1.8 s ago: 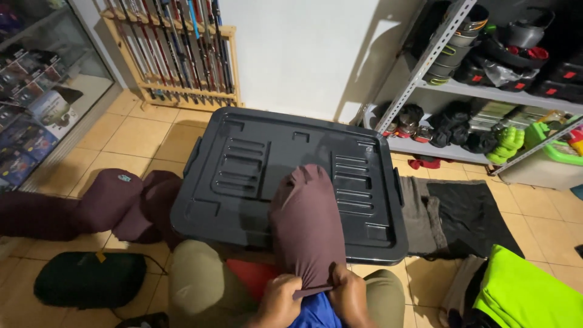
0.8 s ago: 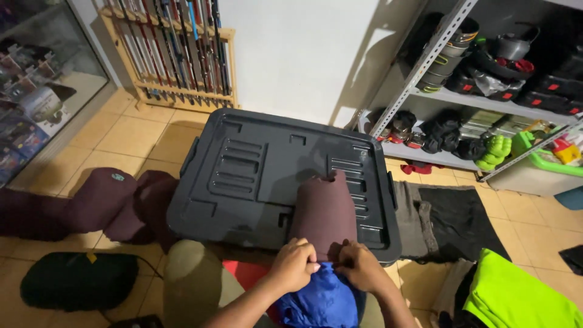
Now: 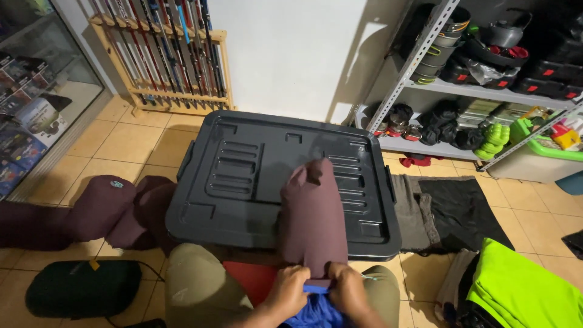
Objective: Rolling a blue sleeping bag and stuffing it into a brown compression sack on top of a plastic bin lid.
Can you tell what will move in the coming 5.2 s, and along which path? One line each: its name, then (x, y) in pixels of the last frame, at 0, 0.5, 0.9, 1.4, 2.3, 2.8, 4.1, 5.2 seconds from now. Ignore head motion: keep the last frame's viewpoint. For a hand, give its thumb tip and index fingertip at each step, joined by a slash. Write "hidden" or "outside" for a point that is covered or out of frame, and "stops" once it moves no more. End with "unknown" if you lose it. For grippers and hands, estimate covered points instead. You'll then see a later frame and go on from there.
brown compression sack: (312, 223) (322, 216) (313, 207) (314, 218) (306, 228) (323, 218) (313, 220) (304, 217)
blue sleeping bag: (315, 309) (330, 290) (317, 279) (319, 293) (305, 317) (343, 290) (333, 310) (307, 300)
left hand: (305, 292)/(305, 283) (288, 275)/(289, 272) (285, 261)/(285, 263) (302, 267)/(298, 263) (293, 290)/(290, 296) (291, 288)/(295, 278) (321, 294)/(321, 293) (328, 292)/(333, 289)
right hand: (338, 288)/(330, 281) (314, 267)/(311, 257) (348, 254)/(345, 247) (346, 265)/(345, 262) (332, 285)/(335, 286) (323, 273)/(326, 263) (336, 281)/(340, 259) (331, 267)/(338, 270)

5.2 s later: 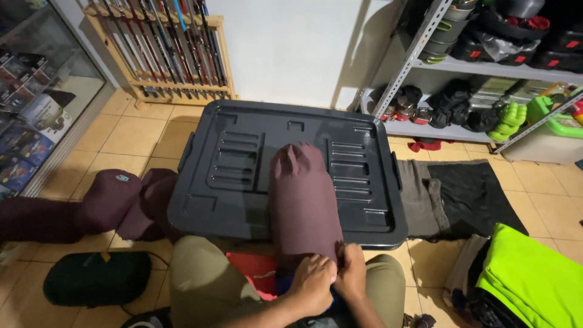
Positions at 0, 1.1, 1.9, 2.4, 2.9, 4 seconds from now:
brown compression sack: (303, 206) (345, 205) (340, 218) (351, 202) (357, 207) (352, 204)
blue sleeping bag: (308, 290) (357, 283) (344, 302) (359, 277) (353, 281) (336, 277)
left hand: (329, 281)/(333, 278) (331, 257)/(335, 255) (336, 285)/(336, 284) (320, 269)/(323, 265) (334, 259)/(339, 245) (348, 271)/(351, 268)
right hand: (333, 255)/(339, 259) (373, 255)/(372, 254) (358, 266)/(363, 261) (342, 250)/(339, 244) (369, 265)/(372, 251) (357, 254)/(366, 245)

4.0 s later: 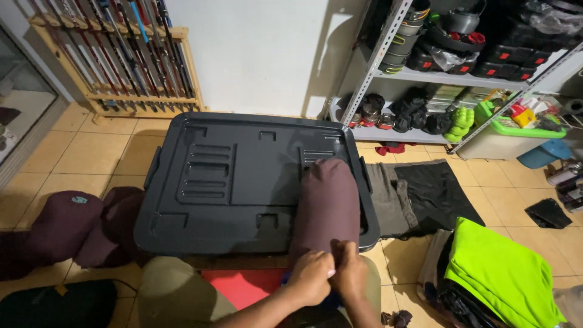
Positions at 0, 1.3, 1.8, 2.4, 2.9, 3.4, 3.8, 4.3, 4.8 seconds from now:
brown compression sack: (327, 210) (341, 220) (333, 202) (327, 207) (333, 209) (337, 219) (319, 214) (308, 210) (316, 218)
blue sleeping bag: (314, 284) (307, 285) (338, 280) (325, 282) (334, 284) (344, 307) (323, 287) (297, 278) (303, 288)
left hand: (326, 276)/(329, 274) (301, 255)/(312, 254) (329, 254)/(328, 249) (304, 260)/(310, 258) (318, 258)/(321, 255) (344, 284)/(341, 285) (302, 280)/(308, 273) (334, 303)/(334, 299) (293, 272)/(299, 242)
right hand: (333, 258)/(342, 249) (334, 282)/(335, 275) (358, 253)/(357, 245) (332, 277)/(341, 253) (340, 276)/(347, 253) (352, 257)/(353, 246) (337, 283)/(341, 266) (321, 257)/(327, 243) (316, 271)/(324, 260)

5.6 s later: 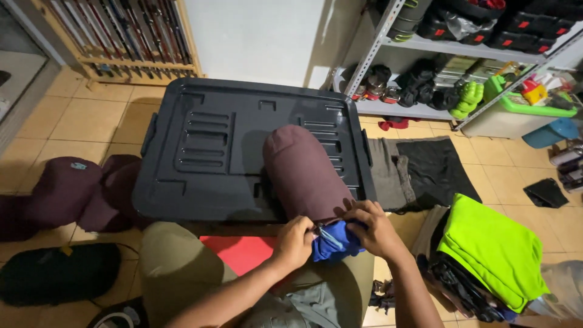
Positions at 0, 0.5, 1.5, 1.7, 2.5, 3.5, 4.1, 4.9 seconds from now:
brown compression sack: (305, 175) (308, 172) (297, 179) (298, 180) (290, 174) (325, 179) (321, 185) (322, 183)
blue sleeping bag: (335, 241) (337, 239) (335, 251) (340, 247) (326, 248) (334, 251) (332, 261) (338, 250)
left hand: (314, 235)/(311, 231) (328, 223)/(328, 221) (323, 240)/(325, 236) (339, 243)/(330, 232) (324, 241)/(324, 241) (326, 239)/(331, 233) (330, 250)/(330, 249) (324, 255)/(316, 245)
right hand: (350, 227)/(344, 217) (335, 239)/(343, 206) (338, 250)/(332, 231) (339, 251)/(346, 229) (331, 214)/(333, 209) (335, 250)/(343, 229) (337, 228)/(339, 213) (346, 235)/(349, 228)

